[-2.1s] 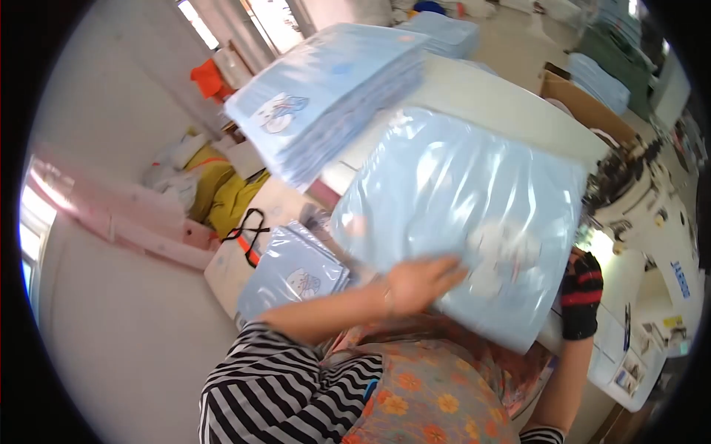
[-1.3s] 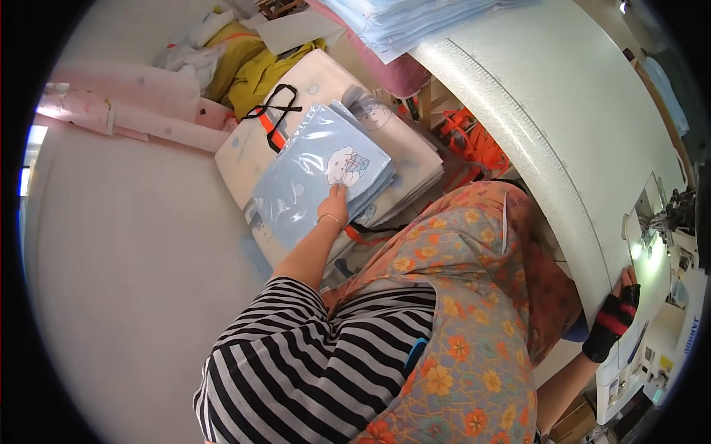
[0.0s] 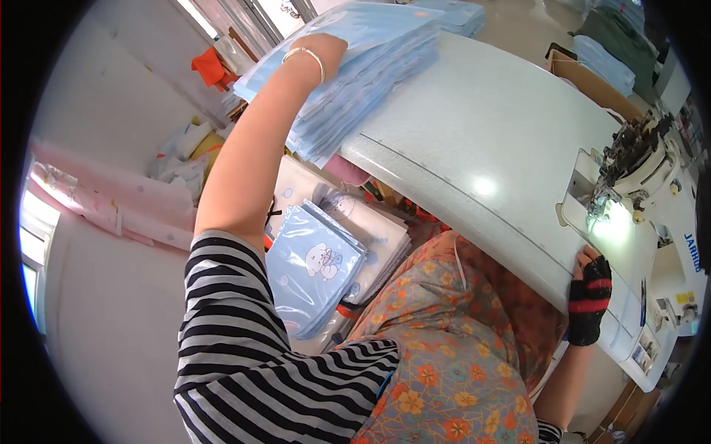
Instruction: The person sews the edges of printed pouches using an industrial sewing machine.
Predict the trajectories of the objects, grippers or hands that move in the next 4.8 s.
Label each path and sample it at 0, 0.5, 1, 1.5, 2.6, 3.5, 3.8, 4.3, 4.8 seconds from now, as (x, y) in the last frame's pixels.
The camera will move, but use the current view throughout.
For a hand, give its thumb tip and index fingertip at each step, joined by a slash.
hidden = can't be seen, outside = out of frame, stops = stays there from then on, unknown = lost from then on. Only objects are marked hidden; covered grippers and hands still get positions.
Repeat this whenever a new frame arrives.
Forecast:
light blue printed pouch: (339, 33) (408, 93) (493, 204) (490, 207) (494, 207) (489, 206) (491, 219) (500, 223) (497, 224)
left hand: (330, 58)/(333, 53) (467, 156)/(483, 144) (454, 121)/(435, 102) (432, 105)/(425, 104) (572, 139)/(567, 130) (566, 168)/(563, 155) (566, 223)/(574, 200) (576, 227)/(584, 205) (576, 222)/(583, 202)
right hand: (581, 265)/(581, 256) (571, 266)/(571, 250) (537, 279)/(544, 257) (547, 258)/(551, 241) (579, 222)/(581, 208) (556, 237)/(553, 226) (539, 291)/(539, 283) (542, 298)/(545, 286) (530, 310)/(532, 285)

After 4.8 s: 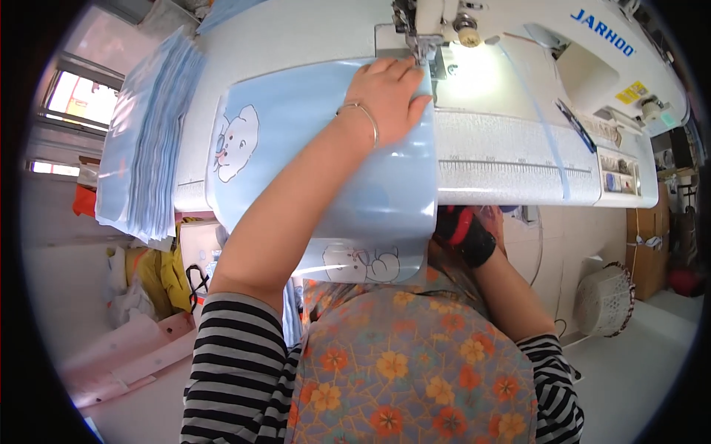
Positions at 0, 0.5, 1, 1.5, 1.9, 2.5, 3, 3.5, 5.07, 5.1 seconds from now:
light blue printed pouch: (328, 166) (326, 167) (327, 143) (327, 118) (312, 123) (321, 93) (313, 54) (290, 84) (309, 61) (309, 61)
left hand: (419, 98)/(414, 72) (419, 138)/(417, 100) (422, 126)/(413, 86) (374, 226)/(385, 180) (363, 208)/(381, 177) (239, 184)/(255, 154) (243, 136)/(263, 111) (282, 187)/(289, 162) (234, 145)/(252, 119) (234, 143)/(252, 118)
right hand: (432, 221)/(416, 194) (404, 261)/(398, 237) (404, 233)/(399, 218) (414, 212)/(403, 213) (454, 188)/(438, 163) (432, 189)/(418, 158) (411, 145)/(414, 101) (416, 126)/(416, 86) (435, 127)/(417, 101) (432, 124)/(416, 97)

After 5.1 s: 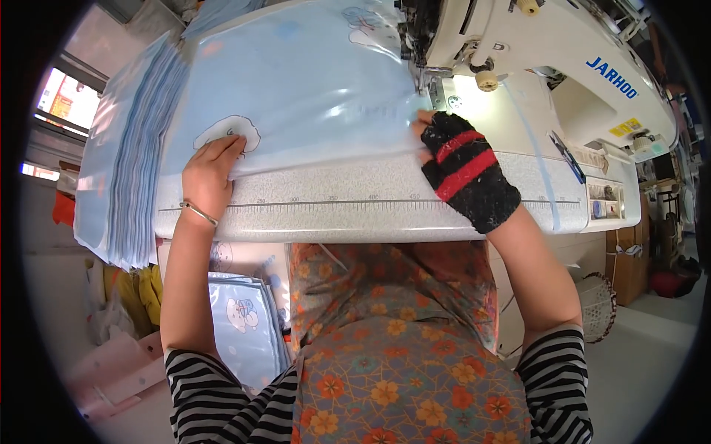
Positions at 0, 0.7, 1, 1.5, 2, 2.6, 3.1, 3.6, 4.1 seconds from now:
light blue printed pouch: (306, 83) (308, 179) (313, 174) (318, 163) (309, 114) (316, 62) (316, 54) (311, 53) (272, 133)
left hand: (221, 167)/(241, 141) (370, 304)/(381, 278) (395, 297)/(410, 271) (209, 248)/(192, 228) (209, 189)/(201, 166) (217, 118)/(214, 103) (220, 109)/(215, 98) (209, 124)/(213, 104) (253, 276)/(262, 262)
right hand: (429, 157)/(416, 129) (453, 153)/(424, 129) (436, 162)/(422, 140) (433, 162)/(426, 141) (434, 168)/(428, 153) (430, 155)/(423, 123) (431, 159)/(428, 139) (429, 158)/(425, 138) (407, 170)/(403, 152)

